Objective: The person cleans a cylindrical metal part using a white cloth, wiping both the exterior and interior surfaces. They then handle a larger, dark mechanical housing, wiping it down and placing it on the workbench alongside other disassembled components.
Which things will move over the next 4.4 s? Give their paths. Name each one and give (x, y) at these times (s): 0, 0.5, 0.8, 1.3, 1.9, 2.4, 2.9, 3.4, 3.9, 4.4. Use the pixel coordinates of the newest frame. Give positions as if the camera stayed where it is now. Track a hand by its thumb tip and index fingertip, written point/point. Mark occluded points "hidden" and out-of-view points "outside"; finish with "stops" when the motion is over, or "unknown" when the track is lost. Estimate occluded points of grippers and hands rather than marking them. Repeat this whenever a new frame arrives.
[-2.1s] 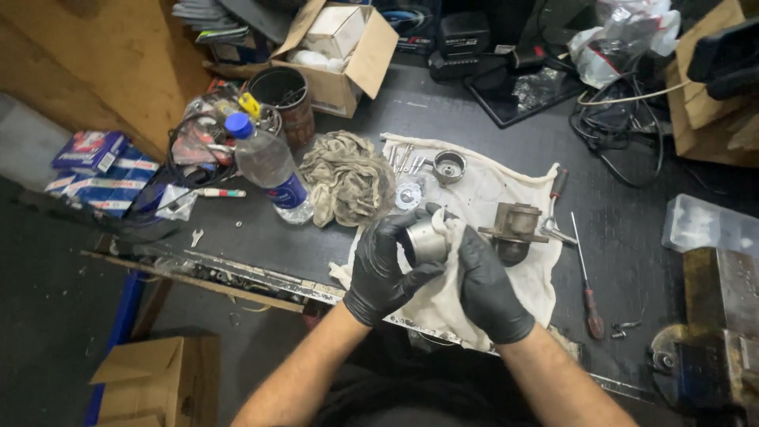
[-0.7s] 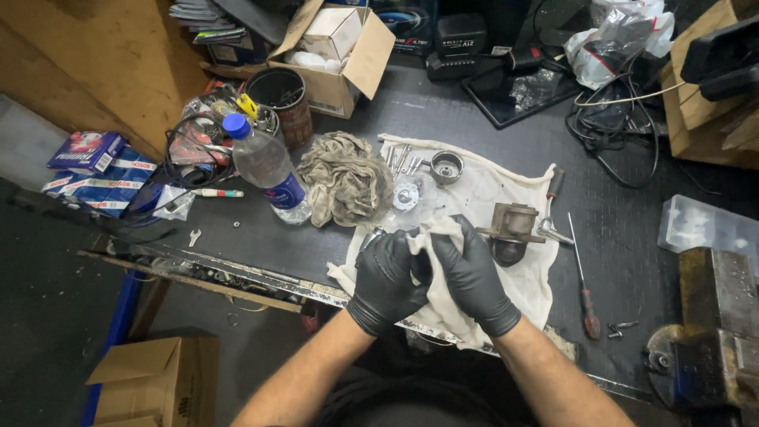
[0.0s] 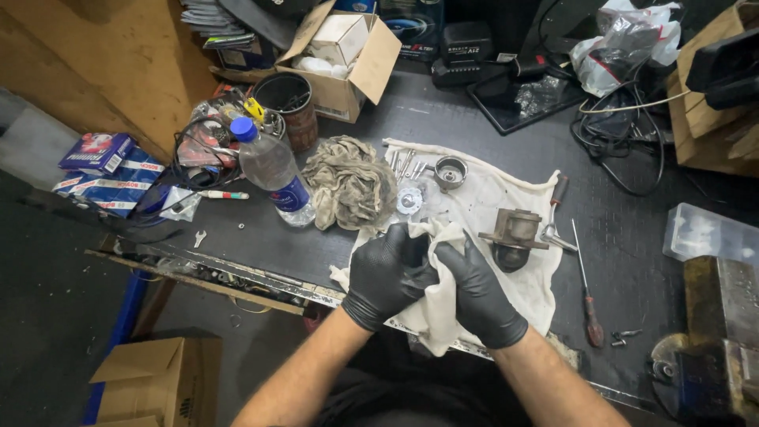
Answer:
hollow silver metal cylinder: (415, 255) (434, 275) (423, 258) (445, 274) (423, 269) (442, 281) (440, 271) (449, 261) (416, 253) (405, 239)
small white wiping cloth: (440, 282) (463, 271) (449, 271) (470, 274) (444, 286) (463, 277) (463, 284) (473, 278) (444, 262) (436, 263)
left hand: (428, 252)/(408, 244) (448, 298)/(453, 268) (439, 278)/(428, 232) (454, 300)/(461, 258) (452, 287)/(428, 254) (452, 302)/(446, 255) (449, 291)/(447, 249) (465, 274)/(458, 222) (433, 271)/(413, 221) (423, 259)/(397, 218)
right hand: (430, 230)/(430, 219) (447, 217)/(441, 225) (433, 226)/(429, 222) (456, 220)/(452, 216) (430, 230)/(424, 223) (437, 227)/(432, 218) (433, 220)/(427, 214) (471, 225)/(458, 234) (428, 223)/(423, 227) (432, 223)/(413, 222)

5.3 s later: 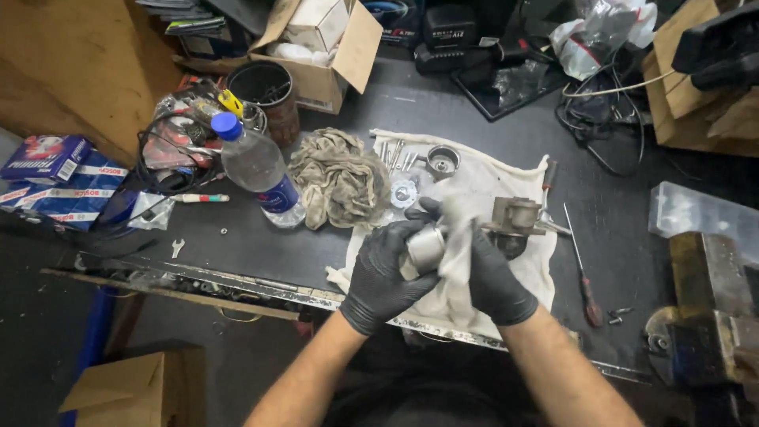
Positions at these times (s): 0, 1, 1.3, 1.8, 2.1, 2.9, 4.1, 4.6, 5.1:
hollow silver metal cylinder: (423, 249) (441, 255) (427, 240) (435, 256) (442, 262) (431, 249) (419, 241) (446, 260) (407, 247)
small white wiping cloth: (457, 251) (454, 260) (458, 262) (455, 262) (471, 267) (461, 266) (465, 274) (464, 300) (458, 277)
left hand: (440, 270)/(419, 227) (454, 284)/(448, 229) (448, 266)/(432, 221) (455, 280)/(444, 229) (454, 286)/(435, 236) (439, 268)/(428, 224) (433, 258)/(415, 217) (448, 263)/(450, 239) (413, 255)/(408, 229)
right hand: (430, 225)/(428, 230) (449, 207)/(437, 211) (466, 213)/(444, 219) (446, 219)/(439, 215) (465, 213)/(444, 215) (445, 260)/(457, 216) (465, 236)/(463, 231) (430, 253)/(422, 242) (453, 237)/(438, 240)

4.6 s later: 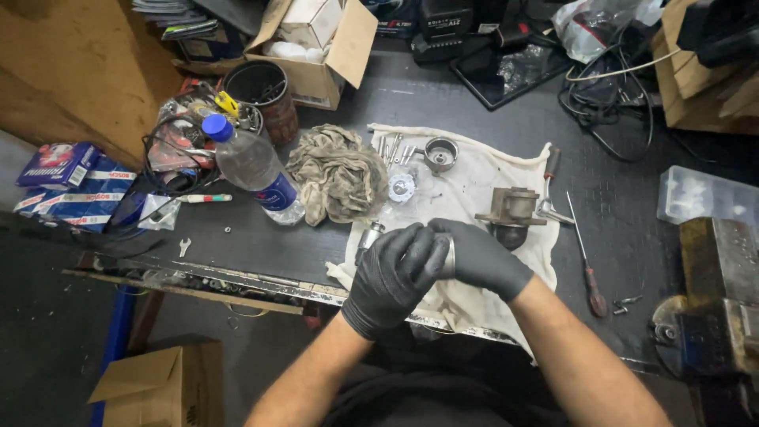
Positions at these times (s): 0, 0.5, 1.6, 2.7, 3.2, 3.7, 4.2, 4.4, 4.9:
hollow silver metal cylinder: (436, 255) (397, 243) (422, 253) (427, 261) (424, 266) (429, 274) (426, 269) (443, 294) (402, 231)
small white wiping cloth: (460, 294) (453, 271) (436, 286) (459, 279) (453, 290) (464, 281) (473, 280) (480, 269) (464, 279)
left hand: (440, 257)/(439, 234) (404, 251)/(398, 226) (420, 255)/(417, 245) (454, 283)/(425, 226) (455, 281)/(429, 227) (456, 288)/(433, 240) (452, 296)/(434, 252) (462, 332)/(463, 283) (418, 250)/(414, 207)
right hand: (424, 248)/(418, 237) (447, 231)/(433, 235) (429, 239)/(416, 228) (461, 231)/(457, 243) (455, 241)/(444, 243) (468, 237)/(451, 233) (460, 249)/(460, 228) (461, 235)/(465, 215) (487, 253)/(475, 237)

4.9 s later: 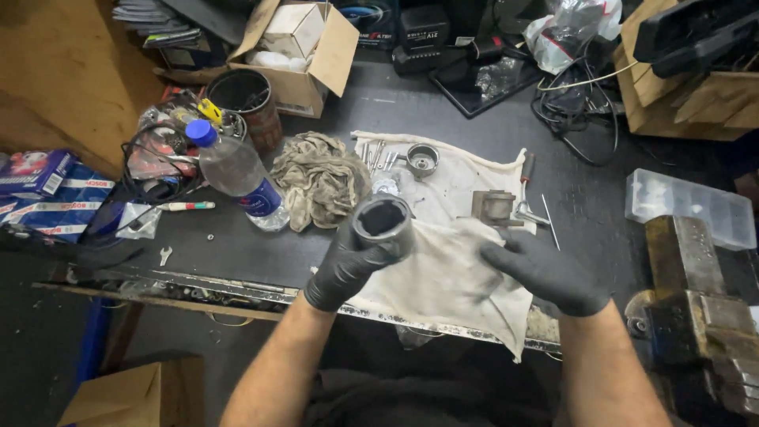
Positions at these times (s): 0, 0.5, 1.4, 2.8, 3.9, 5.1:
hollow silver metal cylinder: (384, 225) (412, 219) (413, 251) (412, 251) (404, 252) (405, 257)
small white wiping cloth: (445, 270) (415, 284) (431, 313) (426, 299) (422, 285) (431, 292)
left hand: (400, 244)/(395, 203) (428, 249)/(424, 196) (418, 249)/(417, 230) (420, 250)/(413, 231) (419, 266)/(410, 232) (433, 286)/(430, 246)
right hand: (465, 245)/(455, 231) (427, 256)/(446, 202) (401, 295)/(395, 243) (408, 266)/(405, 246) (428, 269)/(428, 241) (424, 279)/(424, 233)

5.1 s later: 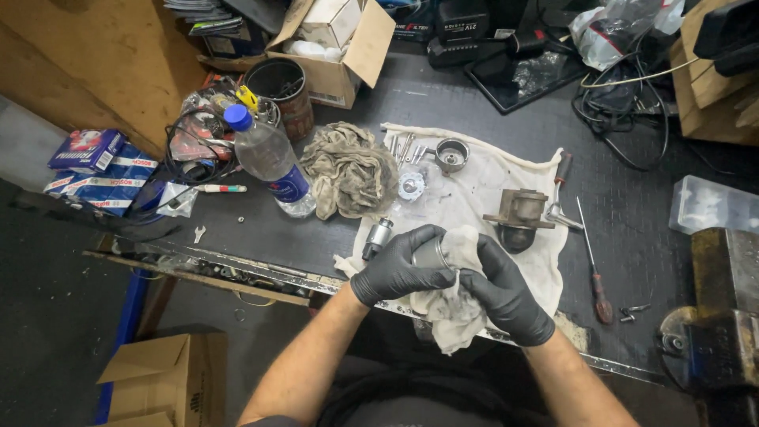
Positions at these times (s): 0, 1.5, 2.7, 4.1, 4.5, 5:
hollow silver metal cylinder: (432, 254) (440, 284) (436, 253) (423, 252) (420, 253) (431, 262)
small white wiping cloth: (455, 291) (483, 297) (458, 303) (439, 288) (465, 273) (452, 281)
left hand: (458, 285)/(457, 245) (448, 319)/(452, 254) (445, 281)/(433, 224) (425, 239)/(430, 236) (405, 216)/(439, 237) (414, 229)/(442, 260)
right hand: (450, 277)/(452, 231) (500, 248)/(493, 217) (469, 274)/(471, 257) (455, 271)/(440, 266) (478, 239)/(490, 225) (437, 238)/(442, 235)

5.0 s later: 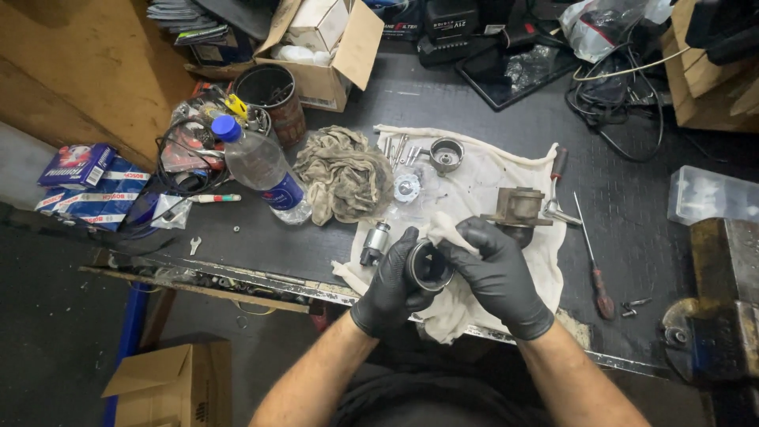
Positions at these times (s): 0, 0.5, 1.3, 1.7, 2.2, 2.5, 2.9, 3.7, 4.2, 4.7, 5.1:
hollow silver metal cylinder: (429, 266) (430, 269) (408, 242) (401, 242) (400, 243) (403, 236) (388, 302) (450, 263) (492, 277) stops
small white wiping cloth: (451, 285) (446, 283) (437, 288) (443, 282) (469, 263) (500, 285) (509, 309) (602, 196) (616, 200) stops
left hand: (411, 232)/(439, 263) (433, 285)/(414, 229) (425, 260)/(385, 222) (374, 208)/(438, 222) (377, 209)/(443, 210) (384, 208)/(418, 241) (394, 284)/(400, 281) (470, 285)/(458, 236) (491, 303)/(504, 252) (496, 288)/(497, 253) (506, 291)/(494, 252)
right hand: (433, 242)/(438, 238) (431, 241)/(436, 242) (444, 261)/(436, 250) (457, 280)/(454, 247) (477, 272)/(469, 256) (516, 273)/(512, 255) (520, 336)/(511, 306) (579, 233)/(605, 188) (495, 288)/(512, 257) (528, 256)/(535, 243) (522, 203)/(553, 180)

